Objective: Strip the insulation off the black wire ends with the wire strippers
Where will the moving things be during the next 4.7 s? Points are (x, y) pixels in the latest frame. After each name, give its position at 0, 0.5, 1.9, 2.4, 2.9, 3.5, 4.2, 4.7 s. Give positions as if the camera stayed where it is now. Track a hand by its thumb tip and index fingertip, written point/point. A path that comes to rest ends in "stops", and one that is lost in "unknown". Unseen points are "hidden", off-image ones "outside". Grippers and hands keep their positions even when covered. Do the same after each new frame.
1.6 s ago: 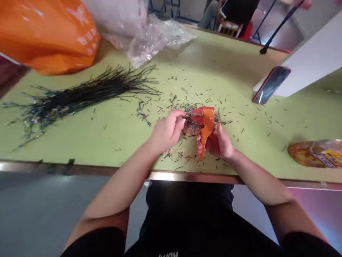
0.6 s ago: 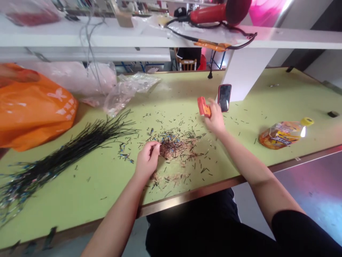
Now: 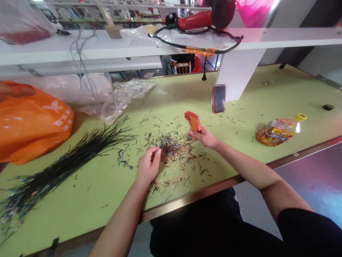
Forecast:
orange and red wire strippers: (194, 124) (180, 153) (180, 153) (190, 142) (183, 149) (184, 149) (181, 150) (180, 153)
short black wire: (161, 149) (165, 149) (165, 151) (162, 147) (175, 154) (178, 157) (168, 148) (170, 149)
left hand: (160, 151)/(160, 151) (162, 152)/(164, 151) (162, 153)/(165, 154) (158, 150)/(160, 150) (170, 158)/(172, 157) (175, 162)/(176, 161) (162, 152)/(164, 148) (163, 153)/(167, 150)
right hand: (188, 131)/(190, 134) (180, 156)/(179, 169) (180, 155)/(182, 170) (191, 144)/(184, 153) (185, 153)/(178, 160) (185, 151)/(183, 166) (184, 143)/(180, 163) (181, 149)/(181, 168)

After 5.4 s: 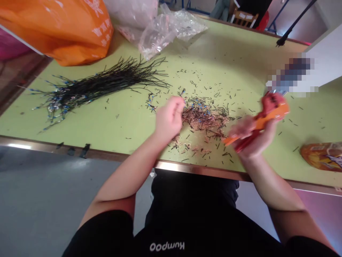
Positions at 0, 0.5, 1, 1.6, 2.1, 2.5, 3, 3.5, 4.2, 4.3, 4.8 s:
orange and red wire strippers: (268, 116) (225, 123) (229, 122) (226, 122) (227, 122) (222, 126) (220, 127) (290, 113) (227, 120) (227, 120) (230, 120)
short black wire: (184, 100) (210, 118) (214, 127) (216, 129) (207, 113) (208, 116) (204, 117) (180, 98) (215, 121) (215, 123) (215, 124)
left hand: (183, 102)/(186, 106) (205, 120)/(205, 121) (210, 128)/(209, 128) (211, 131)/(212, 131) (198, 116)/(203, 116) (200, 118)/(202, 118) (199, 118)/(197, 119) (181, 100)/(184, 105) (209, 123)/(206, 126) (210, 125)/(208, 127) (209, 126)/(207, 128)
right hand: (278, 115)/(252, 131) (228, 126)/(211, 132) (234, 123)/(211, 130) (231, 122)/(214, 137) (238, 113)/(220, 134) (232, 120)/(214, 142) (226, 123)/(218, 145) (290, 104)/(266, 122) (229, 122)/(212, 130) (231, 121)/(213, 127) (234, 122)/(213, 123)

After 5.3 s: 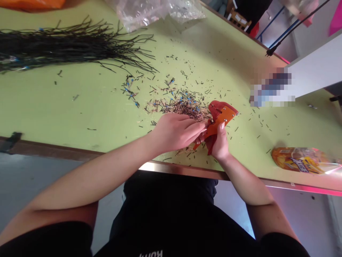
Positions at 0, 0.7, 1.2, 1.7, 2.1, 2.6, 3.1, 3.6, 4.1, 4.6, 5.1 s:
orange and red wire strippers: (220, 120) (225, 118) (215, 125) (212, 127) (212, 126) (271, 117) (220, 121) (215, 122) (214, 122) (215, 122) (212, 126)
short black wire: (207, 126) (200, 115) (197, 113) (197, 116) (195, 115) (169, 88) (198, 115) (205, 122) (206, 124) (197, 108) (198, 113)
left hand: (201, 127)/(197, 130) (194, 117)/(194, 120) (189, 113)/(192, 115) (187, 115)/(187, 119) (188, 115)/(188, 118) (166, 91)/(174, 96) (192, 117)/(194, 118) (200, 124)/(196, 128) (201, 127)/(198, 131) (186, 112)/(192, 107) (188, 114)/(190, 114)
right hand: (223, 122)/(200, 132) (233, 116)/(210, 130) (227, 122)/(204, 143) (219, 125)/(201, 145) (214, 125)/(206, 145) (276, 112)/(259, 118) (224, 123)/(203, 128) (219, 124)/(202, 122) (218, 124)/(204, 140) (227, 118)/(204, 135) (222, 123)/(199, 142)

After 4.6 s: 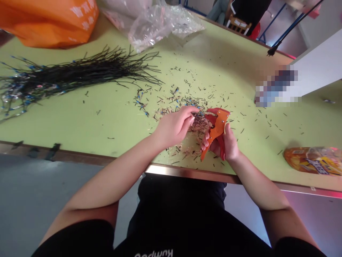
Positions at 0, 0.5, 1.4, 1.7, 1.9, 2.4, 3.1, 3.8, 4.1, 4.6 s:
orange and red wire strippers: (218, 126) (215, 129) (249, 120) (248, 116) (220, 125) (219, 124) (217, 124) (216, 128) stops
short black wire: (200, 113) (201, 118) (187, 107) (196, 114) (201, 118) (207, 128) (208, 129) (201, 118) stops
left hand: (189, 118)/(195, 113) (192, 119)/(194, 119) (182, 109)/(185, 113) (190, 115)/(191, 118) (195, 121)/(195, 123) (202, 131)/(199, 134) (204, 131)/(201, 133) (194, 119)/(194, 118) stops
right hand: (229, 120)/(208, 139) (224, 126)/(203, 145) (251, 120)/(235, 133) (248, 116)/(230, 124) (222, 129)/(205, 133) (223, 126)/(205, 126) (220, 126)/(208, 143) (224, 124)/(206, 143) (219, 126)/(205, 146) (217, 127)/(209, 147)

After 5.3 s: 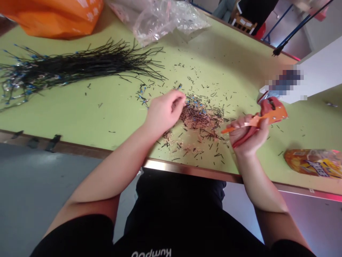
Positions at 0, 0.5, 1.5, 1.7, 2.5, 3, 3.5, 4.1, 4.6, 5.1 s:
orange and red wire strippers: (267, 118) (222, 124) (221, 123) (221, 123) (221, 126) (221, 127) (218, 128) stops
short black wire: (186, 98) (210, 125) (213, 128) (212, 128) (203, 116) (204, 118) (204, 118) (201, 121) stops
left hand: (182, 102)/(185, 103) (204, 126)/(204, 128) (208, 131)/(206, 135) (207, 131)/(207, 134) (192, 115)/(195, 113) (196, 116)/(196, 117) (197, 117)/(198, 118) (194, 120)/(194, 119) (196, 120)/(193, 123) (194, 116)/(194, 121)
right hand: (265, 114)/(248, 125) (221, 128)/(204, 124) unknown

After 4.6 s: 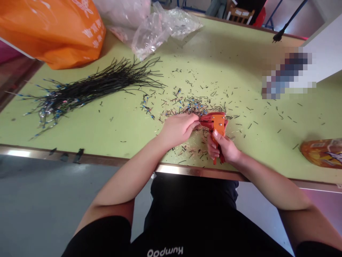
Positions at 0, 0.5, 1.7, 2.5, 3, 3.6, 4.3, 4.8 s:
orange and red wire strippers: (218, 128) (218, 127) (234, 120) (266, 82) (244, 108) (220, 125) (225, 125) (221, 125)
short black wire: (202, 121) (201, 119) (198, 118) (201, 127) (198, 121) (208, 129) stops
left hand: (197, 121)/(196, 125) (194, 118)/(196, 122) (195, 119)/(195, 123) (198, 126)/(195, 132) (196, 122)/(194, 126) (201, 131)/(198, 137) (206, 135)/(203, 140) (207, 135)/(202, 140)
right hand: (214, 130)/(214, 147) (225, 122)/(214, 146) (238, 123)/(219, 132) (264, 91)/(268, 87) (241, 108)/(228, 118) (223, 126)/(203, 127) (228, 128)/(211, 122) (224, 129)/(209, 140)

